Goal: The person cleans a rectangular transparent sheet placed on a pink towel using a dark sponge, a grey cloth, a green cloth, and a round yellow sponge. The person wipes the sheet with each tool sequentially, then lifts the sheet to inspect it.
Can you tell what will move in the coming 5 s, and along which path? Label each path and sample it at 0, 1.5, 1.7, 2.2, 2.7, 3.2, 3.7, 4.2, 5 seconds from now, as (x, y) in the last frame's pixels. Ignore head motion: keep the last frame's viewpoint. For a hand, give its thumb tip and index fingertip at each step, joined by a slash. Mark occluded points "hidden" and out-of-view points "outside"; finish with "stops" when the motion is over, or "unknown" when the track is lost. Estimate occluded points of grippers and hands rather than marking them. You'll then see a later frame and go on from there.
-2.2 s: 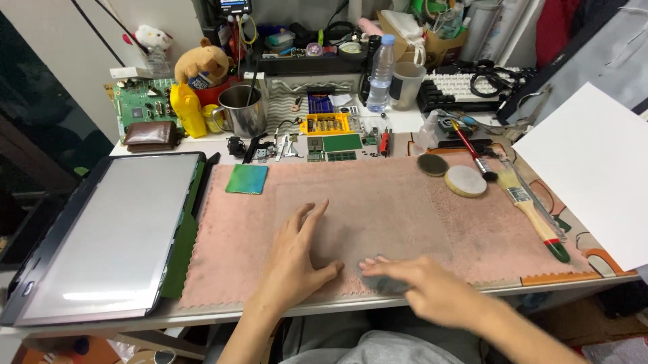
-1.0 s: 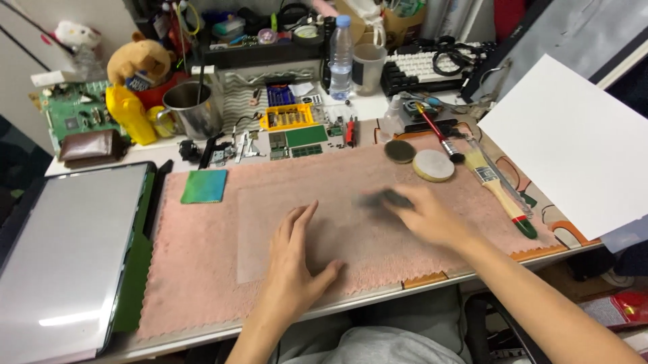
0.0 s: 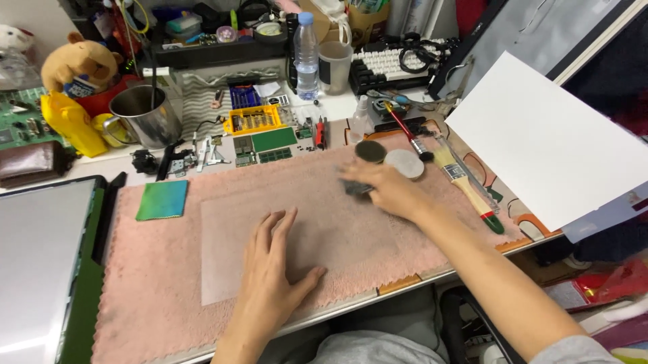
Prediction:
folded grey cloth: (355, 186) (128, 245) (128, 251) stops
green-blue cloth: (162, 200) (162, 200) (162, 200) (159, 201) (137, 201) (192, 237) (215, 217) (227, 203) (187, 188)
rectangular transparent sheet: (294, 237) (308, 226) stops
left hand: (320, 270)/(294, 210) (129, 257)/(105, 221) (132, 251)/(115, 224) (90, 251)/(85, 224) (75, 241)/(58, 224) (193, 221)/(214, 212) (170, 203)/(239, 194) (202, 225)/(198, 204) (166, 227)/(172, 209)
right hand: (377, 194)/(336, 173) (210, 201)/(210, 189) (196, 184)/(198, 175) (176, 186)/(192, 177) (158, 186)/(168, 160) (213, 200)/(210, 167) (244, 251)/(212, 209) (242, 184)/(227, 199) (213, 194)/(205, 189)

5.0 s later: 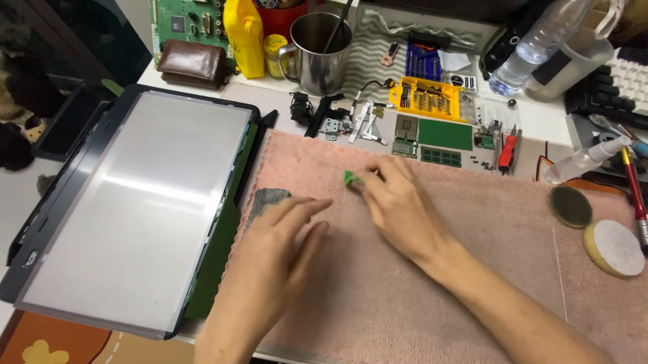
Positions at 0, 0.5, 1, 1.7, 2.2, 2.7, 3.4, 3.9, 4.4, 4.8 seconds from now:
green-blue cloth: (350, 179) (342, 180) hidden hidden (346, 217) (341, 238) (378, 203) (376, 320) (397, 214) (389, 305)
left hand: (325, 229)/(332, 204) (321, 300)/(320, 285) (317, 312)/(322, 270) (311, 268)/(327, 250) (295, 266)/(314, 255) (313, 294)/(316, 299) (345, 274)/(345, 261) (349, 269)/(358, 250) (347, 252)/(365, 226) (355, 256)/(370, 229)
right hand: (363, 187)/(356, 177) (340, 185)/(369, 191) (339, 206)/(362, 219) (323, 305)/(350, 315) (341, 181)/(365, 208) (342, 207)/(365, 235) (360, 176)/(389, 193) (362, 286)/(387, 298) (381, 189)/(396, 215) (378, 276)/(403, 299)

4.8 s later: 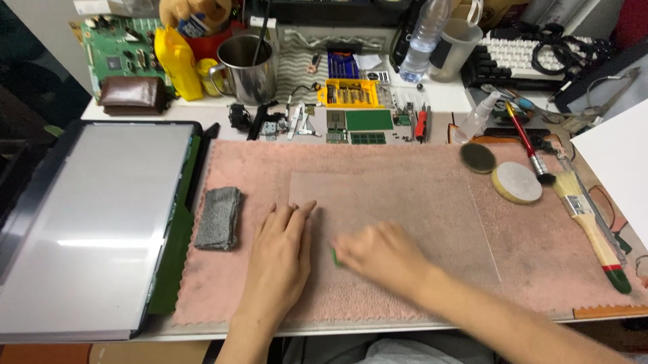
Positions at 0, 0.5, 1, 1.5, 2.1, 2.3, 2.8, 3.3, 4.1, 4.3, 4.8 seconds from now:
green-blue cloth: (335, 256) (344, 206) (353, 242) (362, 194) (385, 274) (383, 201) (410, 271) (410, 186) (446, 221) (438, 189) (448, 182)
left hand: (305, 227)/(314, 202) (316, 225)/(318, 219) (340, 235)/(319, 224) (386, 316)/(316, 212) (371, 281)/(317, 213) (370, 283)/(316, 213) (369, 284)/(317, 213) (368, 284)/(317, 215) (366, 285)/(316, 214) (366, 284)/(315, 213) (289, 224)/(301, 212)
right hand: (334, 247)/(359, 262) (342, 192)/(360, 216) (354, 235)/(368, 245) (355, 182)/(379, 201) (379, 255)/(400, 272) (377, 190)/(399, 209) (401, 255)/(426, 271) (400, 172)/(422, 189) (438, 206)/(450, 223) (430, 174)/(448, 195) (462, 172)/(469, 197)

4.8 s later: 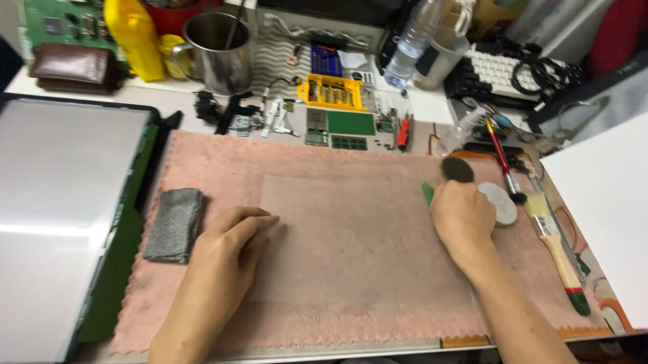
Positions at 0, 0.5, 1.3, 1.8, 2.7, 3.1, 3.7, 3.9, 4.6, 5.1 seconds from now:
green-blue cloth: (428, 193) (283, 182) (431, 203) (253, 196) (354, 210) (242, 221) (421, 231) (316, 231) (442, 255) (237, 276)
left hand: (263, 234)/(277, 220) (257, 237)/(257, 190) (263, 249)/(258, 205) (261, 258)/(248, 180) (239, 238)/(240, 183) (213, 232)/(215, 186) (221, 237)/(228, 188) (221, 239)/(226, 188) (216, 239)/(225, 188) (207, 247)/(193, 184)
right hand: (443, 185)/(447, 210) (289, 179)/(302, 195) (445, 197)/(450, 223) (275, 196)/(279, 200) (363, 208)/(372, 228) (261, 215)/(268, 219) (425, 225)/(441, 250) (333, 225)/(336, 236) (452, 247)/(456, 276) (263, 257)/(265, 262)

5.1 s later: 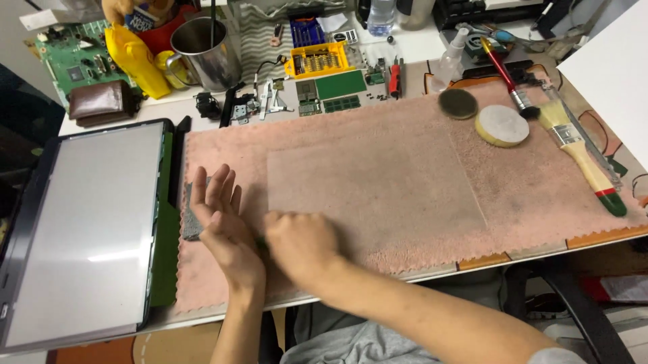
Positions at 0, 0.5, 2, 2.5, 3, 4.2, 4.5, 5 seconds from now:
green-blue cloth: (261, 244) (429, 214) (324, 203) (206, 115) (219, 145) stops
round yellow sponge with white top: (501, 125) (501, 125) (501, 125) (501, 125) (490, 132) (263, 177) (329, 163) (426, 143)
left hand: (218, 217)/(198, 171) (200, 223)/(183, 177) (326, 174)/(315, 202) (212, 122)/(208, 126) (261, 185)/(262, 161) (265, 219)/(256, 205) (264, 218)/(245, 207) (264, 217)/(247, 206)
right hand: (282, 225)/(285, 229) (437, 206)/(443, 207) (333, 158)/(334, 191) (418, 175)/(416, 177) (473, 145)/(477, 116) (249, 199)/(238, 169) (290, 186)/(283, 157) (421, 147)/(418, 116)

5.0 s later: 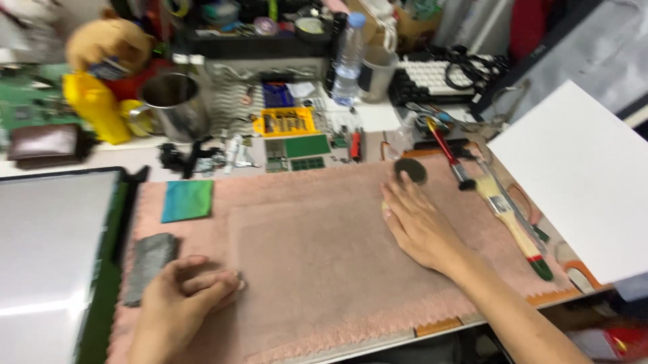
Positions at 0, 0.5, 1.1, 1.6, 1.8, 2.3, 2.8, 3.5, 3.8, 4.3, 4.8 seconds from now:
round yellow sponge with white top: (388, 207) (315, 244) (291, 248) (271, 251) (333, 233) (355, 237) (335, 250) (306, 269) (245, 298) (412, 255) (420, 259)
left hand: (226, 277)/(208, 265) (218, 260)/(227, 254) (220, 253)/(236, 247) (247, 270)/(235, 250) (248, 271)/(234, 249) (243, 272)/(240, 253) (244, 265)/(242, 254) (247, 271)/(243, 254) (240, 272)/(240, 252) (237, 277)/(236, 257) (237, 277)/(236, 257)
right hand: (384, 212)/(381, 182) (295, 246)/(288, 221) (226, 264)/(220, 221) (266, 251)/(267, 212) (326, 231)/(330, 196) (353, 236)/(355, 202) (259, 268)/(255, 228) (305, 273)/(303, 233) (249, 304)/(243, 248) (410, 258)/(418, 216) (228, 331)/(232, 266)

